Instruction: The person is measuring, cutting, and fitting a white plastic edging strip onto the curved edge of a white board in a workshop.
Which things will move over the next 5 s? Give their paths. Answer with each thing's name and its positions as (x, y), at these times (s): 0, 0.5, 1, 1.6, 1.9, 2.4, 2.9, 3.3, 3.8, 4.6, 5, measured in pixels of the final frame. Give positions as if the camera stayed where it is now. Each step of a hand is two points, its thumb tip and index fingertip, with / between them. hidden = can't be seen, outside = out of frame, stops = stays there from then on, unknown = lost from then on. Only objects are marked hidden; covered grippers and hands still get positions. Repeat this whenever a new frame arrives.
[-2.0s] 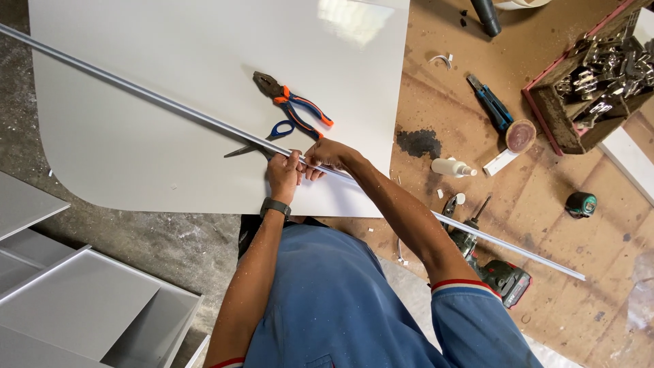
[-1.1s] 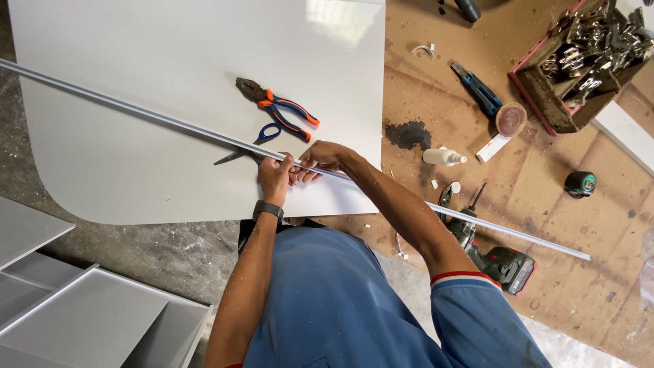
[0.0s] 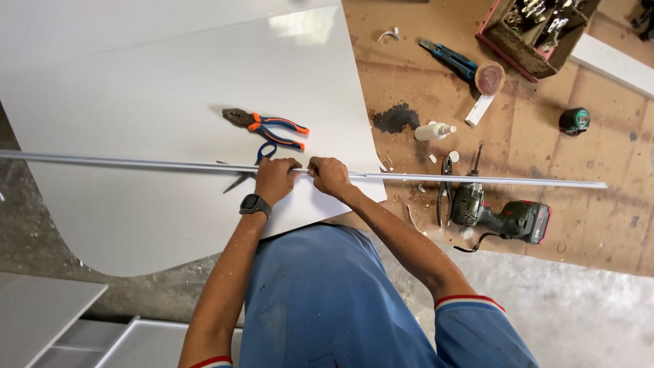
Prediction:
long white plastic edging strip: (302, 171) (293, 177) (276, 175) (292, 179) (295, 175) (309, 176) (325, 177) (327, 185) (315, 182) (302, 178) (298, 180)
blue-handled scissors: (250, 174) (250, 174) (250, 175) (248, 90) (353, 185) (356, 206) (340, 231) (307, 226) (311, 216) (297, 200) (295, 193)
short white plastic offcut: hidden hidden hidden hidden hidden hidden hidden (298, 143) (299, 144) (295, 151) (295, 157)
left hand: (298, 174)/(299, 169) (290, 179)/(302, 171) (303, 183)/(305, 170) (295, 181)/(301, 171) (299, 177)/(308, 171) (314, 182)/(310, 178) (312, 176)/(305, 175) (299, 163)/(302, 165) (299, 165)/(298, 168) stops
right hand: (313, 172)/(311, 169) (311, 161)/(304, 145) (247, 156)/(247, 151) (250, 110)/(255, 97) (335, 194)/(337, 182) (349, 233)/(370, 202) (346, 237)/(335, 227) (330, 235)/(308, 233) (326, 235)/(312, 218) (284, 221)/(306, 197) (277, 215)/(300, 191)

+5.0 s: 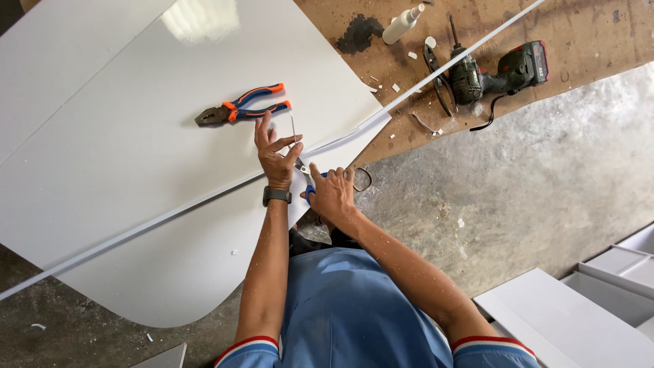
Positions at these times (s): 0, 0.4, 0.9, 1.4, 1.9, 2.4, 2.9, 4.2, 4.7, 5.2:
long white plastic edging strip: (307, 153) (304, 149) (301, 153) (301, 152) (299, 154) (295, 152) (297, 154) (307, 149) (312, 146) (315, 143)
blue-handled scissors: (306, 171) (302, 169) (302, 167) (301, 167) (327, 149) (324, 165) (314, 189) (368, 142) (373, 135) (372, 135)
short white plastic offcut: (293, 132) (273, 132) (270, 140) (270, 138) (276, 123) (350, 168) stops
short white plastic offcut: hidden hidden hidden hidden hidden hidden hidden (321, 162) (327, 155) (335, 144)
left hand: (301, 143)/(300, 137) (293, 147)/(290, 141) (293, 150)/(290, 142) (293, 149)/(290, 141) (287, 152)/(283, 138) (286, 161)/(284, 155) (280, 165)/(288, 154) (306, 155)/(303, 155) (310, 160)/(310, 154) (311, 169)/(316, 152)
right hand: (303, 197)/(313, 164) (299, 194)/(310, 163) (298, 192)/(308, 160) (299, 190)/(309, 161) (311, 168)/(331, 152) (317, 178)/(329, 168) (310, 202)/(312, 199) (358, 153)/(367, 148) (367, 158)/(375, 142) (367, 159)/(376, 141)

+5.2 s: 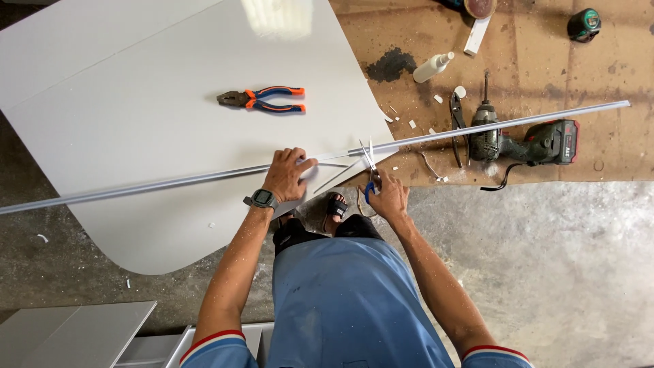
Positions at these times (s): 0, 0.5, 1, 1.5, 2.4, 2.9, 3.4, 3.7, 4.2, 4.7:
long white plastic edging strip: (315, 158) (307, 160) (305, 161) (301, 160) (307, 158) (303, 158) (297, 162) (298, 165) (304, 172) (307, 168)
blue-handled scissors: (372, 167) (371, 166) (369, 168) (368, 166) (369, 167) (327, 193) (337, 175) (340, 171) (328, 171) (319, 172)
short white plastic offcut: (333, 165) (317, 187) (329, 177) (311, 185) (319, 168) (318, 166) (288, 202) (287, 204) (286, 207) (297, 203)
left hand: (304, 181)/(312, 167) (313, 185)/(308, 173) (319, 175)/(308, 166) (299, 174)/(294, 168) (274, 172)/(288, 163) (275, 166)/(287, 163) (281, 175)/(287, 175) (283, 174)/(287, 166) (276, 186)/(278, 171) (278, 176)/(277, 167)
right hand: (360, 188)/(375, 174) (357, 187)/(374, 172) (356, 186)/(377, 171) (355, 183)/(376, 168) (358, 183)/(377, 168) (327, 205)/(331, 200) (329, 197)/(338, 182) (332, 188)/(344, 170) (344, 187)/(337, 165) (330, 194)/(334, 168)

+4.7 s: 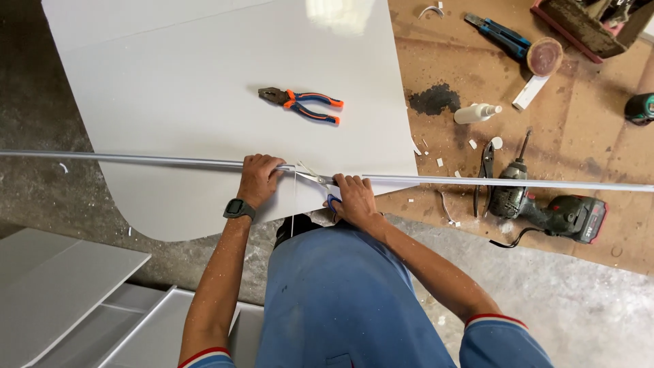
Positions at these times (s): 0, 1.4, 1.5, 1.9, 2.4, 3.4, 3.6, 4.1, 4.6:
blue-handled scissors: (322, 180) (297, 179) (298, 179) (299, 178) (298, 177) (350, 130) (349, 104) (349, 98) (349, 98)
short white plastic offcut: (294, 204) (314, 211) (317, 206) (320, 206) (324, 203) (377, 134) (396, 120) (395, 110) (395, 110)
left hand: (282, 173)/(283, 165) (283, 172)/(283, 168) (284, 172)/(283, 168) (284, 173)/(284, 167) (285, 174)/(285, 167) (290, 178)/(290, 168) (296, 179)/(289, 171) (287, 177)/(290, 170) (289, 177)/(292, 171)
right hand: (328, 203)/(338, 180) (290, 205)/(313, 188) (291, 204)/(315, 189) (293, 203)/(315, 190) (297, 200)/(316, 187) (333, 153)/(367, 140) (338, 136)/(368, 117) (295, 180)/(298, 169) (306, 178)/(304, 173)

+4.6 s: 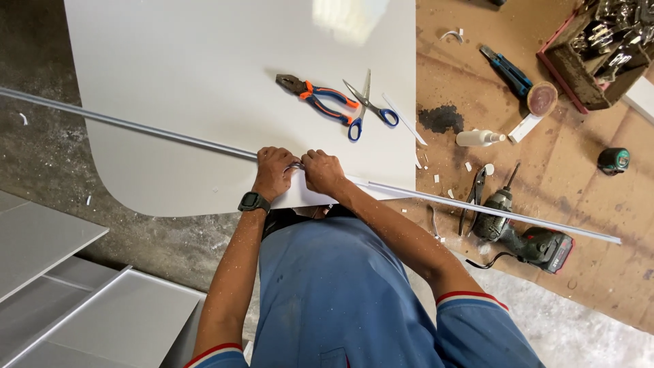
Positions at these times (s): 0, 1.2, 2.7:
left hand: (294, 168)/(298, 162) (291, 162)/(296, 150) (250, 153)/(232, 150)
right hand: (310, 171)/(309, 166) (360, 183)/(367, 167) (455, 196)/(451, 197)

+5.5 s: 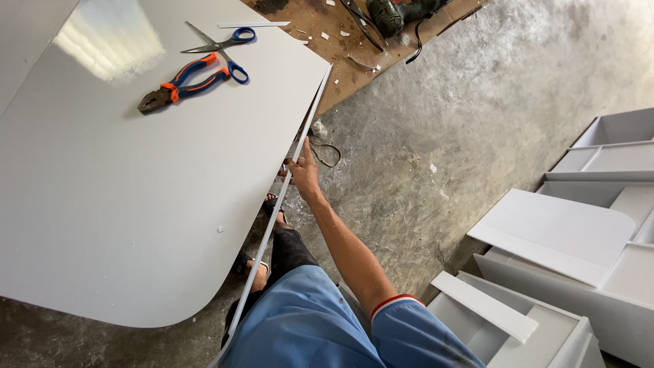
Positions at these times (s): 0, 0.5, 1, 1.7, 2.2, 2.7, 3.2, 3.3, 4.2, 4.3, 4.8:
long white plastic edging strip: (252, 274) (247, 288) (234, 328) (248, 340) (243, 345) (221, 351) outside outside (170, 340) (167, 337) (159, 335)
right hand: (290, 163)/(308, 136) (288, 157)/(307, 128) (289, 154)/(306, 124) (310, 144)/(302, 148) (314, 150)/(304, 159) (333, 177)/(324, 182) (340, 178)/(334, 180) (340, 178)/(334, 179) (347, 180)/(340, 181) (348, 180)/(341, 180) (358, 186)/(353, 184)

